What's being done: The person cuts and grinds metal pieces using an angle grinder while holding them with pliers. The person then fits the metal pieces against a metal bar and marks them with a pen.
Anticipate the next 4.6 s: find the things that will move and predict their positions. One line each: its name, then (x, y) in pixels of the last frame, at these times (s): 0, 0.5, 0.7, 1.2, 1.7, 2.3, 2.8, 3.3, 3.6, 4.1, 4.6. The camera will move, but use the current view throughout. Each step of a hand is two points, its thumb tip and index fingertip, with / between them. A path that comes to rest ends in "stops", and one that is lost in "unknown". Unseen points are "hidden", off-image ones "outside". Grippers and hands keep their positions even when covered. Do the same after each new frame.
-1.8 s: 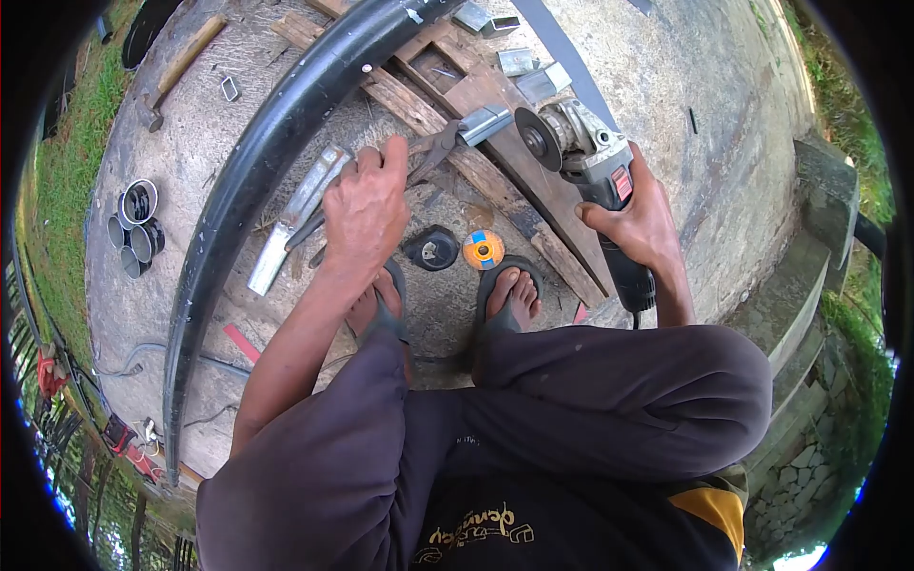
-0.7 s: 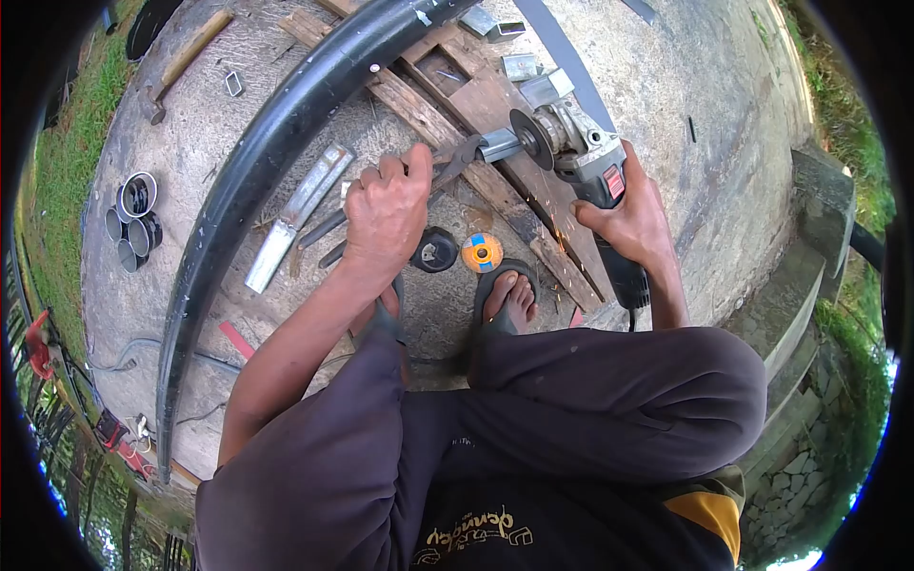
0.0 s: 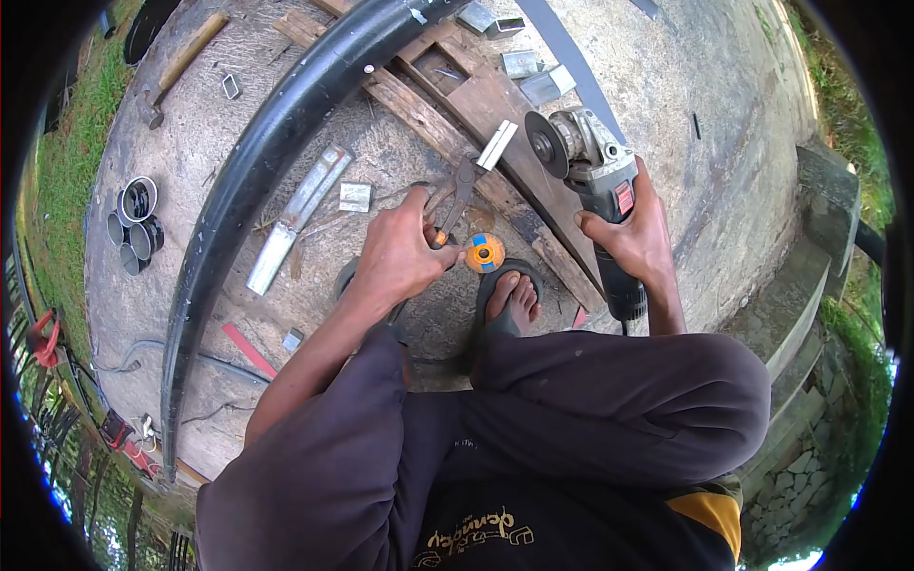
long-handled pliers: (446, 211) (443, 212) (437, 208) (446, 220) (441, 234) (431, 238) (417, 227) (425, 231) stops
left hand: (460, 256)/(425, 220) (445, 248)/(421, 208) (424, 231)/(414, 192) (449, 257)/(420, 223) (460, 256)/(450, 209) (442, 216)/(442, 227) (426, 203)/(418, 230) (428, 212)/(421, 238) stops
right hand: (586, 217)/(615, 156) (588, 220)/(618, 154) (586, 222)/(614, 153) (587, 221)/(618, 156) (586, 223)/(613, 156) (586, 225)/(606, 156) (582, 215)/(604, 143) (576, 215)/(597, 144) stops

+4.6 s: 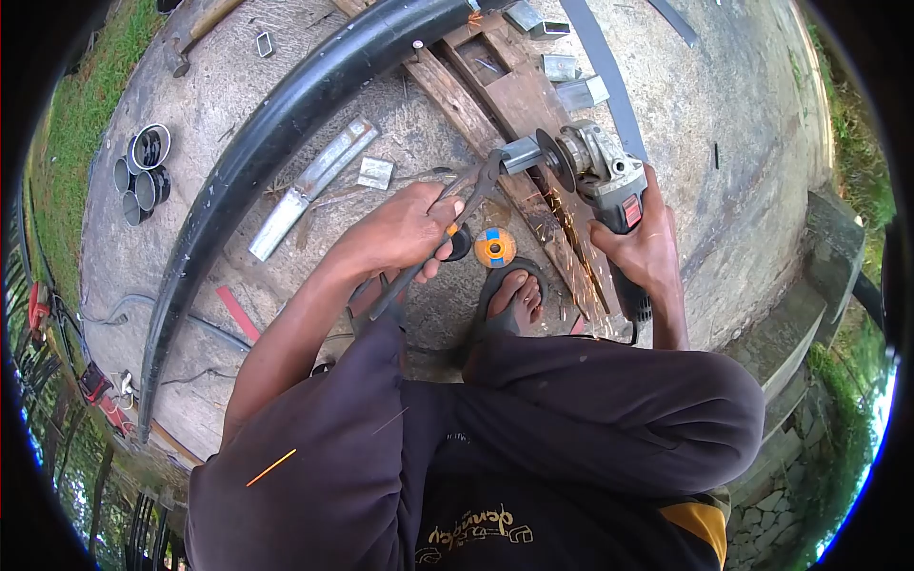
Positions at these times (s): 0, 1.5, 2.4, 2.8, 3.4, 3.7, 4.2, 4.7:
long-handled pliers: (451, 220) (455, 223) (424, 192) (427, 155) stops
short galvanized rectangular tube piece: (520, 154) (527, 158) (514, 131) (516, 134) stops
left hand: (458, 200)/(443, 229) (463, 210)/(456, 233) (429, 208)/(429, 204) (440, 172)/(409, 164) (425, 154)/(401, 156) (422, 154)/(400, 156) (420, 155)/(401, 158) (413, 157)/(398, 159)

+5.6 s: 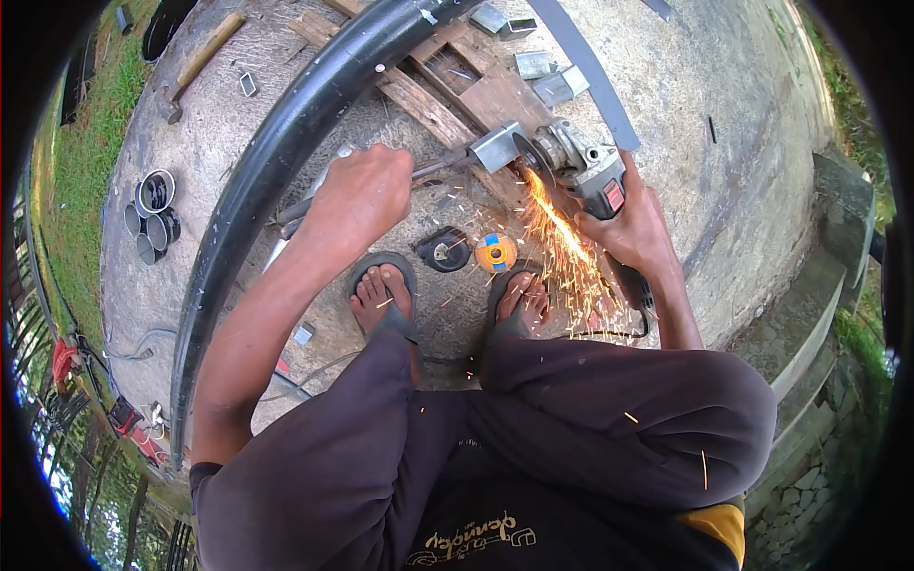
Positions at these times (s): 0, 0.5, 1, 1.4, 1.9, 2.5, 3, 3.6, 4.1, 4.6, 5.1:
angle grinder: (600, 187) (599, 188) (596, 191) (596, 188) (595, 184) (592, 202) (581, 210) (570, 205) (609, 236) (647, 243) (643, 242)
long-handled pliers: (417, 174) (419, 175) (419, 176) (420, 176) (422, 176) (422, 183) (420, 190) (424, 190) (417, 195) (417, 202) (415, 239)
short galvanized rectangular tube piece: (497, 147) (500, 149) (499, 150) (498, 151) (498, 152) (494, 155) (483, 165) (476, 161) (486, 163) (485, 176) (491, 188)
left hand: (389, 181)/(384, 184) (392, 180)/(387, 184) (394, 181)/(387, 187) (394, 183)/(387, 188) (396, 182)/(389, 188) (398, 194)/(392, 188) (400, 202)/(399, 187) (400, 204)/(399, 191) (408, 209)/(401, 193) (432, 215)/(415, 182) (568, 367)/(574, 304)
right hand: (584, 213)/(613, 151) (583, 216)/(617, 150) (582, 212)/(613, 153) (583, 216)/(619, 148) (581, 211)/(614, 143) (585, 230)/(612, 161) (582, 236)/(615, 162) (568, 237)/(607, 158) (593, 261)/(642, 206) (696, 251)/(653, 222) (640, 249)/(621, 203)

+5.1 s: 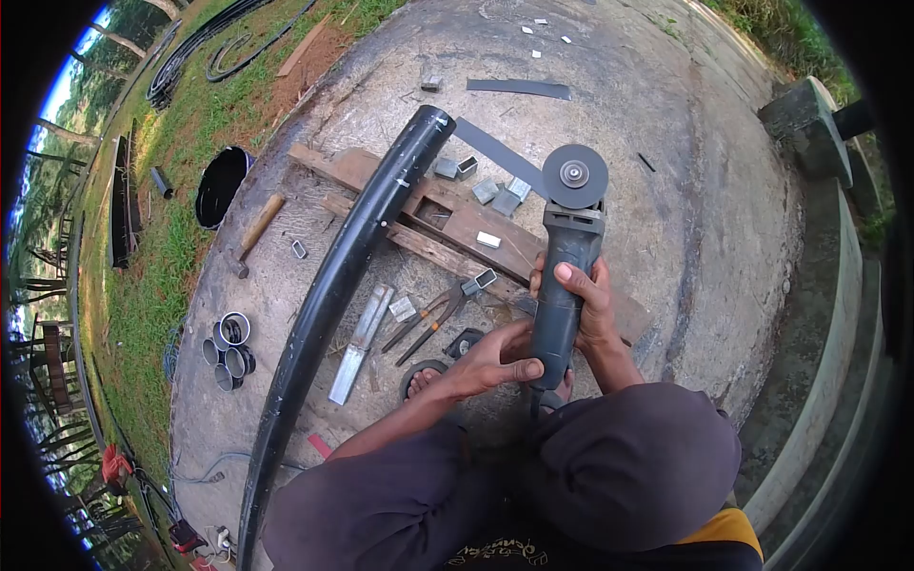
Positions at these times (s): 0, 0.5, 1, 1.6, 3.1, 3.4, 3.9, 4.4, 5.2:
angle grinder: (567, 264) (589, 261) (668, 245) (664, 247) (667, 238) stops
long-handled pliers: (427, 321) (427, 321) (432, 310) (443, 304) (394, 357) (387, 374) hidden hidden (385, 384)
short galvanized rectangular tube piece: (480, 281) (480, 281) (480, 281) (476, 265) (502, 203) stops
thin rectangular tube offcut: (488, 240) (488, 240) (488, 240) (488, 240) (488, 240) (488, 240) (488, 240) (488, 240) (295, 242)
left hand: (543, 365)/(552, 335) (530, 357)/(527, 311) (443, 335)/(427, 300) (440, 321)/(438, 288) (392, 380)/(384, 374) (390, 393)/(381, 385) (421, 321)/(396, 296) (480, 274)/(476, 238) (274, 258)/(262, 237)
right hand: (560, 267)/(549, 250) (568, 281)/(587, 263) (658, 260)/(670, 251) (656, 261)/(677, 251) (653, 256)/(679, 249) (655, 255)/(680, 248) (653, 254)/(682, 244) stops

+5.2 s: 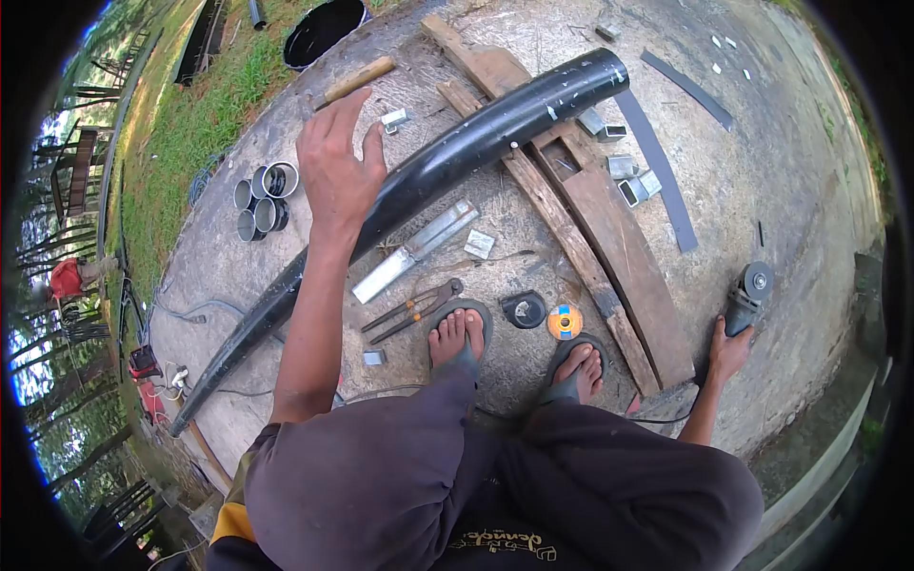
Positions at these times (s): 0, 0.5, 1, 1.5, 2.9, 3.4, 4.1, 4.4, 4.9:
thin rectangular tube offcut: (396, 116) (418, 133) (418, 133) hidden hidden hidden hidden hidden hidden
small dull metal tube offcut: (607, 31) (607, 31) (607, 31) (607, 31) (607, 31) (607, 31) (607, 31) (568, 40) (540, 58)
left hand: (370, 125)/(367, 95) (434, 252)/(436, 229) (411, 150)/(403, 118) (417, 149)/(415, 131) (437, 254)/(421, 219) (517, 158)/(525, 119) (608, 43)/(619, 27) (549, 26)/(557, 25) (536, 52)/(536, 29)

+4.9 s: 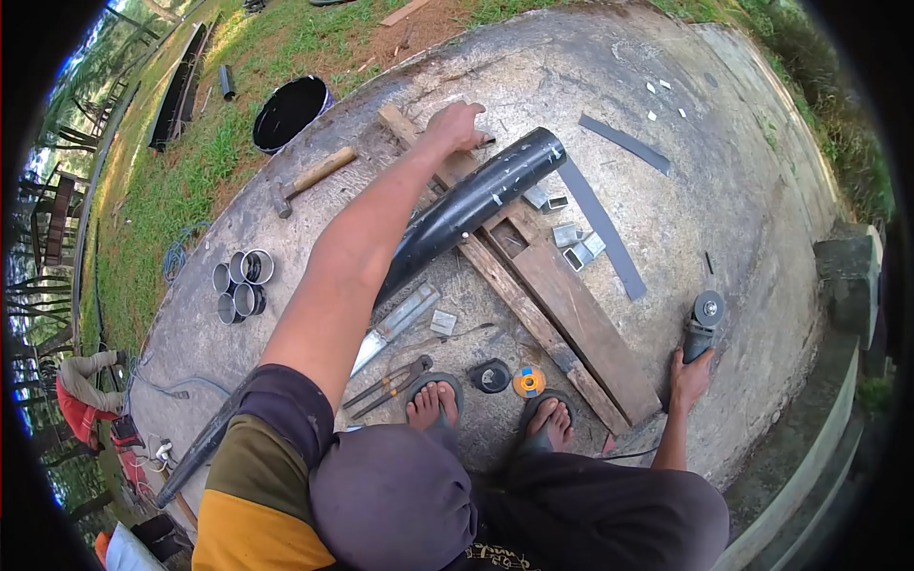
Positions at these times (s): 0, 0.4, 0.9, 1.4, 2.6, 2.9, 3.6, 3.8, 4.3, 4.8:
angle grinder: (700, 335) (699, 337) (701, 333) (700, 333) (692, 356) stops
small dull metal tube offcut: (486, 140) (495, 107) (315, 135) hidden hidden hidden hidden hidden hidden hidden
small square galvanized metal piece: (443, 323) (443, 323) (443, 323) (443, 323) (471, 340) (534, 375) (585, 354) (596, 341) (598, 323) (591, 305)
long galvanized metal bar: (394, 325) (394, 325) (394, 325) (394, 325) (394, 325) (394, 325) (430, 330) (470, 339) (520, 344) (508, 346)
left hand: (482, 135)/(481, 112) (500, 116)/(500, 93) (324, 150)/(309, 120) (297, 239)/(275, 213) (479, 359)/(466, 329) (501, 385)/(498, 344) (454, 338)/(443, 307) (508, 342)/(504, 308) (548, 341)/(546, 309) (545, 328)/(532, 304)
right hand: (681, 349)/(712, 347) (682, 350)/(712, 348) (682, 350)/(713, 348) (680, 350)/(712, 347) (575, 353)/(594, 324) (525, 369)/(531, 355) (569, 362)/(587, 334) (579, 352)/(599, 324) (584, 338)/(607, 310) (576, 320)/(604, 292)

